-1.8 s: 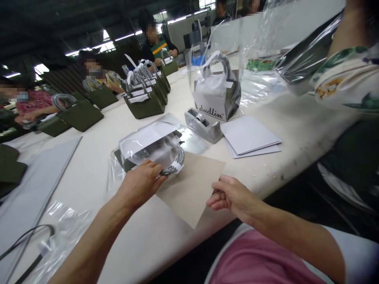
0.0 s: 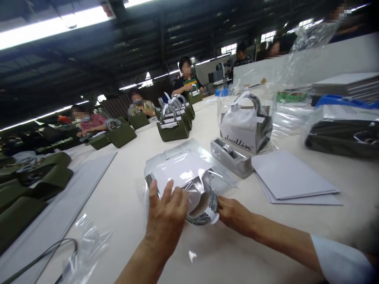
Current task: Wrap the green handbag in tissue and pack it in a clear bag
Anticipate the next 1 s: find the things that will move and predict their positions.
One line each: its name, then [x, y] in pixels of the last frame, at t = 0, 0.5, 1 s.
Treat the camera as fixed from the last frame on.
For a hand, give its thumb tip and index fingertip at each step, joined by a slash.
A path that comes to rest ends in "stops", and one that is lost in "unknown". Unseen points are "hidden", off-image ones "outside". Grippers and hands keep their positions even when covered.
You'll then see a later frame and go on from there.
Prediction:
green handbag in white wrap and clear bag: [181, 183] [158, 155] [200, 234]
right hand: [216, 213]/[215, 219] [162, 134]/[168, 138] [187, 154]/[202, 154]

